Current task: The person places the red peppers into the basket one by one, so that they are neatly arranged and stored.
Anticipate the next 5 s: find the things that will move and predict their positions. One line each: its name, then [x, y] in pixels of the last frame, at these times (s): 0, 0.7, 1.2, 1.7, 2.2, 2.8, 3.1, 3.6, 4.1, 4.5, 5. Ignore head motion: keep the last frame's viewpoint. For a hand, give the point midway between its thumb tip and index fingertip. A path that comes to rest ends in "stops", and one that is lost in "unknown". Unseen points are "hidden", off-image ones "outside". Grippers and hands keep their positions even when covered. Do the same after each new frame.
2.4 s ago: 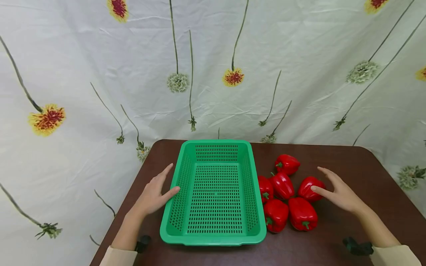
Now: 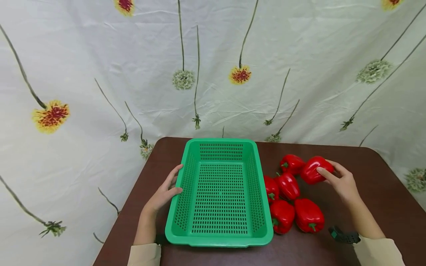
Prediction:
red bell pepper: [316, 170] [296, 160] [284, 154] [268, 149] [250, 149] [233, 148] [223, 148] [214, 150] [207, 154] [205, 159] [205, 163]
right hand: [311, 165] [292, 155] [280, 147] [266, 143] [244, 142] [227, 141] [218, 141] [206, 143] [199, 147] [196, 153] [196, 156]

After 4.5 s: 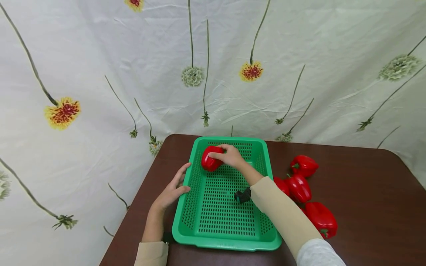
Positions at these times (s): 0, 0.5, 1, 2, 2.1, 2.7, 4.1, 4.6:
right hand: [204, 152] [204, 155] [204, 157] [203, 152] [204, 150] [212, 143] [264, 142] [282, 143]

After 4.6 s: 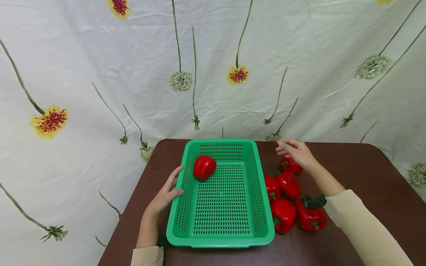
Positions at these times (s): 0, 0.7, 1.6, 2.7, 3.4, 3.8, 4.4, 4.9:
red bell pepper: [291, 164] [291, 164] [292, 162] [291, 155] [277, 150] [265, 150] [243, 151] [227, 152]
right hand: [270, 142] [283, 144] [280, 156] [280, 149] [266, 143] [254, 142] [231, 144] [215, 146]

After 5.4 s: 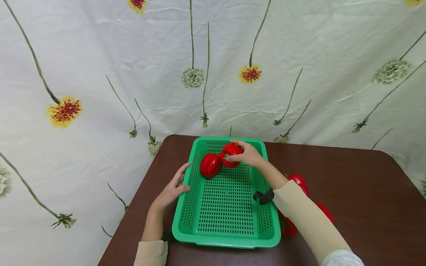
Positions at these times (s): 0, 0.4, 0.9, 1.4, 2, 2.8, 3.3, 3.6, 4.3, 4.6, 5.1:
red bell pepper: [232, 155] [231, 160] [233, 163] [235, 166] stops
right hand: [220, 149] [220, 154] [221, 159] [222, 164] [222, 165] [221, 162] [219, 155] [222, 153] [248, 154] [262, 160] [281, 170]

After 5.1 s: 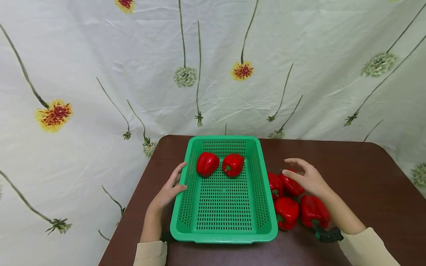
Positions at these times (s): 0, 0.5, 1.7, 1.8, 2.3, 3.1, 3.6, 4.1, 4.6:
red bell pepper: [314, 212] [314, 212] [314, 212] [314, 212] [314, 212] [318, 203] [310, 189] [293, 180] [276, 175]
right hand: [276, 166] [290, 180] [298, 200] [297, 200] [297, 201] [302, 191] [295, 178] [277, 171] [262, 166]

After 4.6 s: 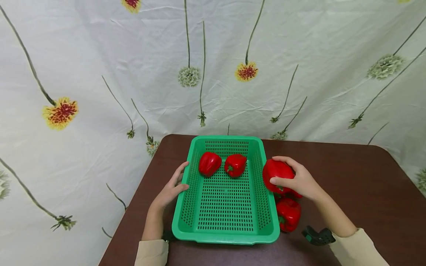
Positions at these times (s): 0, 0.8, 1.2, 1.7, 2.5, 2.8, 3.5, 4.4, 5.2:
red bell pepper: [279, 176] [251, 169] [233, 167] [216, 166] [210, 170] [210, 175] [210, 181] [211, 187] [212, 187]
right hand: [264, 167] [236, 160] [218, 159] [202, 157] [195, 163] [194, 168] [193, 175] [193, 184] [196, 177]

